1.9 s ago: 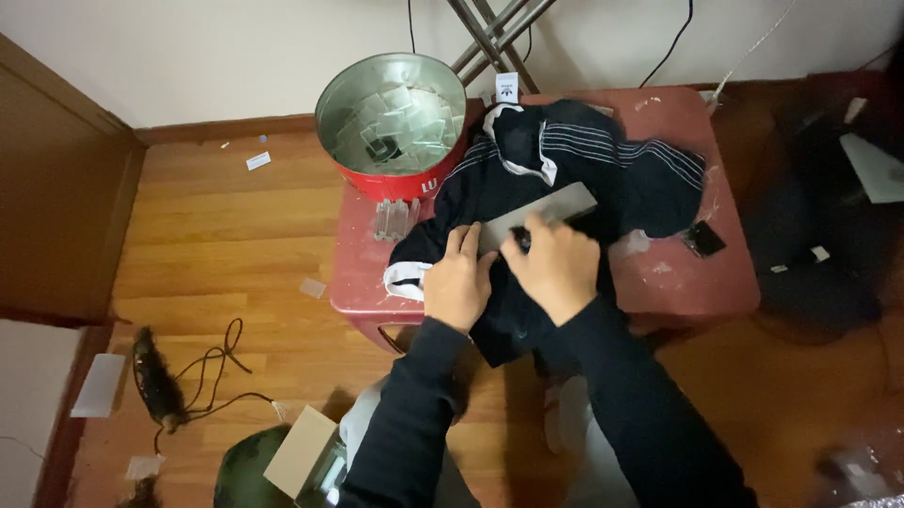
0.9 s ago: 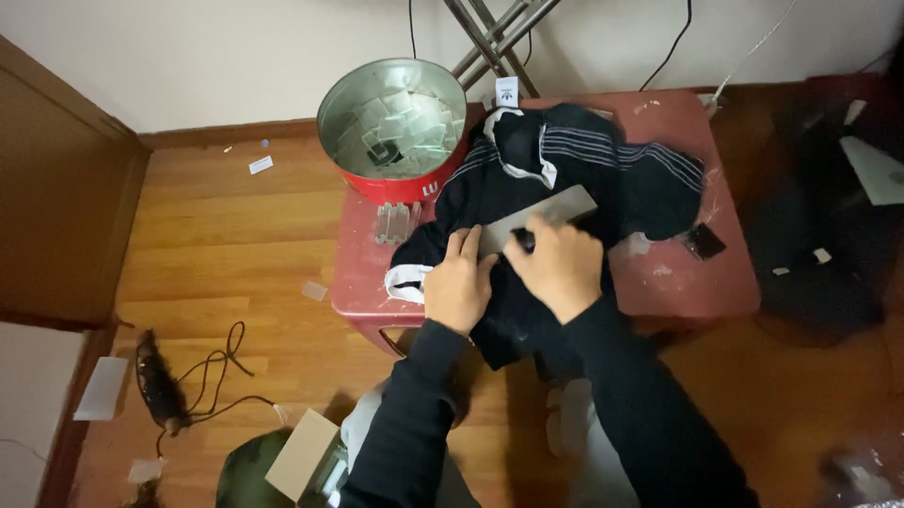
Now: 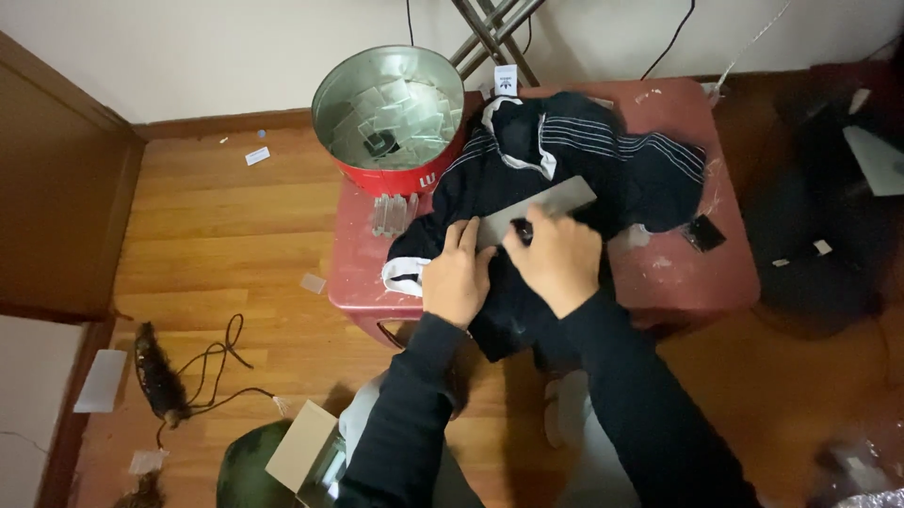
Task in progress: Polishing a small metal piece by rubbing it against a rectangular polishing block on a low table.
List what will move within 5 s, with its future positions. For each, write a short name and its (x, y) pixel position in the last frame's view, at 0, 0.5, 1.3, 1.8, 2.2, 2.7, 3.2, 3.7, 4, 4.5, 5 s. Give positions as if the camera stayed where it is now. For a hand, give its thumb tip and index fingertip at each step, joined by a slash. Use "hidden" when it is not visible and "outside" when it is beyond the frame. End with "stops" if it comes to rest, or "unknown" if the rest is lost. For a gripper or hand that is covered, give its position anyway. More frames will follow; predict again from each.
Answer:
small dark square metal piece: (523, 230) (541, 214) (519, 234) (533, 220) (545, 211) (558, 197) (544, 231) (521, 249) (516, 260) (515, 263) (533, 252)
left hand: (492, 251)/(474, 221) (491, 253)/(473, 222) (492, 253)/(474, 223) (491, 253)/(474, 223) (493, 253)/(475, 222) (492, 252)/(476, 222) (507, 252)/(508, 240) (510, 258)/(508, 242) (500, 248)/(504, 242) (490, 250)/(492, 240) (532, 302)/(516, 244)
right hand: (507, 228)/(532, 224) (528, 210)/(549, 207) (507, 235)/(529, 230) (520, 217)/(542, 215) (535, 210)/(554, 207) (572, 180)/(560, 193) (573, 205)/(551, 239) (540, 222)/(527, 257) (527, 232)/(523, 267) (527, 234)/(529, 271) (548, 224)/(540, 259)

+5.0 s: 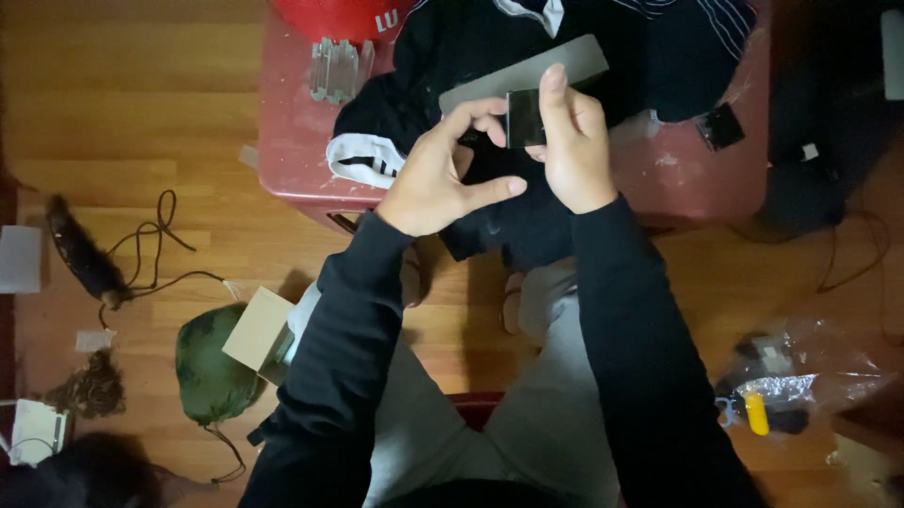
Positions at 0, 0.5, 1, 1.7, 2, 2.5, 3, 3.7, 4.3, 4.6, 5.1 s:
small dark square metal piece: (527, 119) (552, 116) (578, 114) (519, 150) (536, 136) (501, 133) (490, 117) (494, 112) (527, 77) (526, 92) (531, 71)
left hand: (517, 188)/(506, 104) (508, 157)/(504, 159) (505, 150)/(501, 149) (438, 89)/(456, 133) (492, 124)/(473, 85) (489, 129)/(487, 117) (470, 114)/(473, 100) (484, 108)/(483, 80) (472, 107)/(446, 62) (475, 112)/(446, 73) (474, 115)/(445, 76)
right hand: (557, 76)/(534, 128) (591, 67)/(558, 129) (589, 65)/(580, 143) (527, 89)/(528, 167) (537, 82)/(548, 158) (490, 119)/(503, 167) (541, 84)/(480, 124) (526, 82)/(473, 91) (499, 82)/(537, 54) (500, 94)/(529, 69) (507, 67)/(541, 56)

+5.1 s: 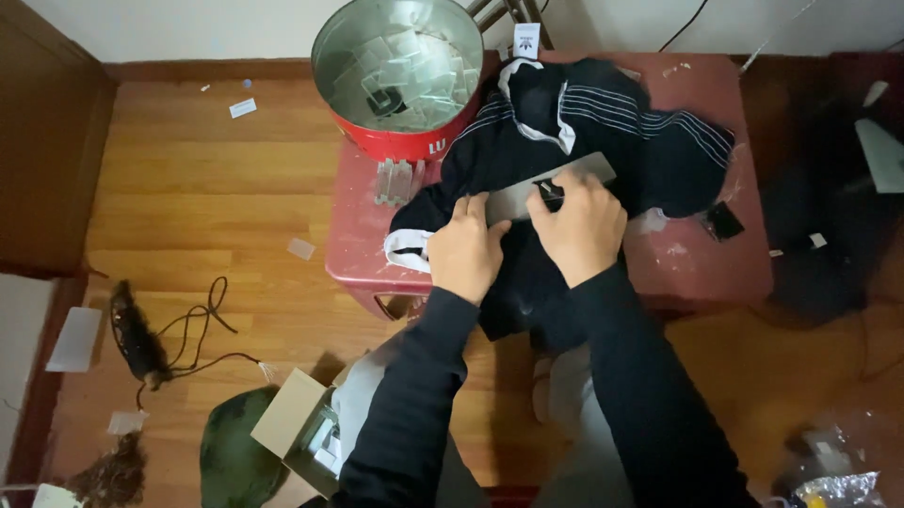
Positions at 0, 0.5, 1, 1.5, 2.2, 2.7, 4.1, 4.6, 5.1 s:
small dark square metal piece: (551, 193) (533, 216) (559, 194) (562, 189) (560, 194) (576, 185) (557, 201) (546, 210) (571, 185)
right hand: (532, 191)/(558, 183) (518, 216)/(541, 207) (546, 194)/(567, 191) (547, 186)/(566, 188) (546, 192)/(566, 193) (556, 184)/(581, 180) (540, 199)/(563, 197) (528, 207)/(553, 206) (554, 182)/(577, 179)

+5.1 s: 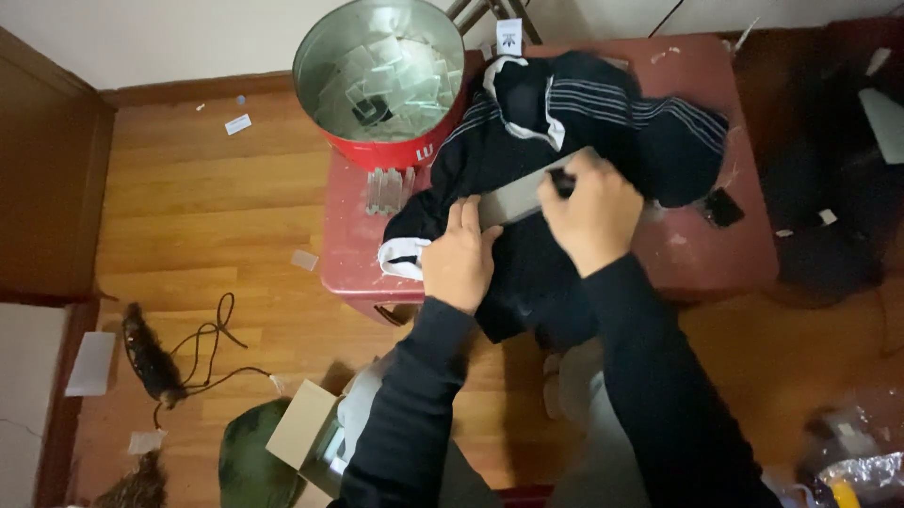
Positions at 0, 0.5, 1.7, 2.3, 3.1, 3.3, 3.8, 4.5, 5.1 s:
small dark square metal piece: (562, 182) (563, 191) hidden (588, 181) (568, 195) (573, 180) (556, 179) (520, 207) (511, 220)
right hand: (544, 180)/(568, 175) (546, 189)/(571, 185) (629, 156)/(620, 174) (560, 187)/(602, 172) (546, 197)/(582, 184) (550, 182)/(586, 172) (535, 179)/(570, 173) (498, 212)/(537, 202) (489, 225)/(530, 214)

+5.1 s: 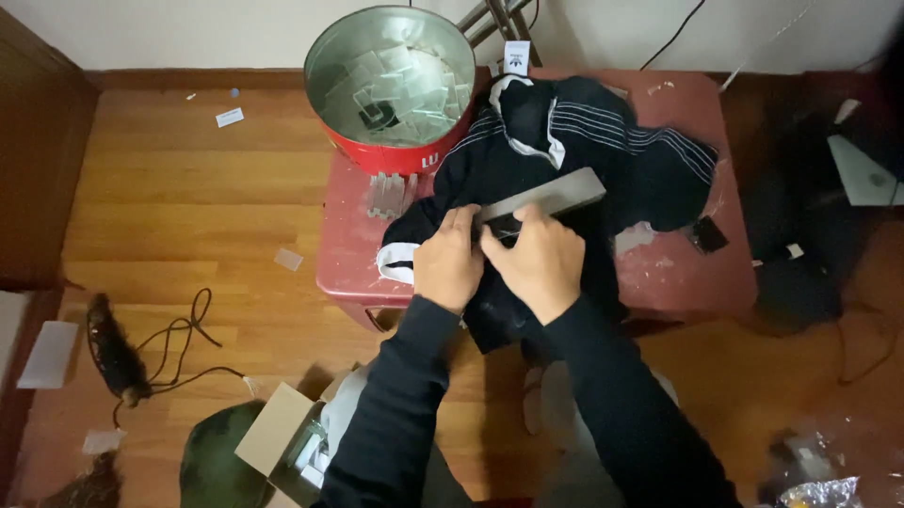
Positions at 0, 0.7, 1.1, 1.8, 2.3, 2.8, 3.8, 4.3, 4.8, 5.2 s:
small dark square metal piece: (504, 229) (554, 191) (527, 215) (559, 193) (545, 208) (548, 213) (575, 187) (564, 201) (569, 188) (563, 205)
right hand: (483, 232)/(521, 224) (532, 192)/(570, 187) (508, 215)/(546, 212) (536, 192)/(575, 190) (521, 209)/(561, 207) (530, 212)/(567, 210) (555, 186)/(594, 183) (542, 203)/(582, 197) (549, 188)/(588, 185) (545, 201)/(585, 198)

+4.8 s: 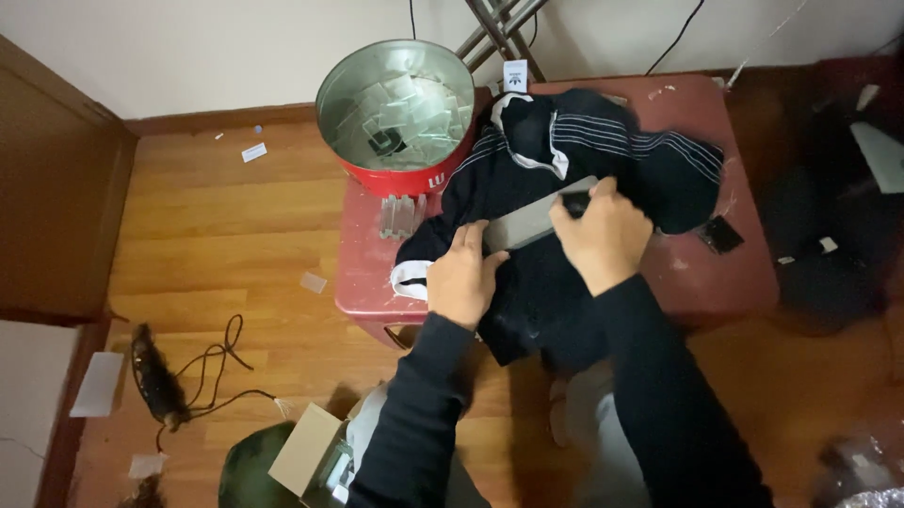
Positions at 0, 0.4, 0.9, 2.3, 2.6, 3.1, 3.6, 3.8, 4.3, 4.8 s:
small dark square metal piece: (576, 203) (571, 220) (585, 202) (583, 211) (560, 232) (545, 247) (550, 263) (547, 264) (541, 258) (538, 249)
left hand: (504, 257)/(484, 226) (506, 258)/(486, 227) (505, 259)/(486, 229) (512, 242)/(513, 237) (517, 248)/(517, 236) (534, 261)/(528, 252) (511, 242)/(522, 247) (529, 255)/(526, 245) (550, 293)/(533, 254) (531, 256)/(528, 250)
right hand: (556, 204)/(595, 200) (553, 217)/(593, 213) (568, 205)/(603, 198) (609, 193)/(582, 234) (579, 207)/(561, 252) (561, 216)/(556, 269) (547, 230)/(564, 278) stops

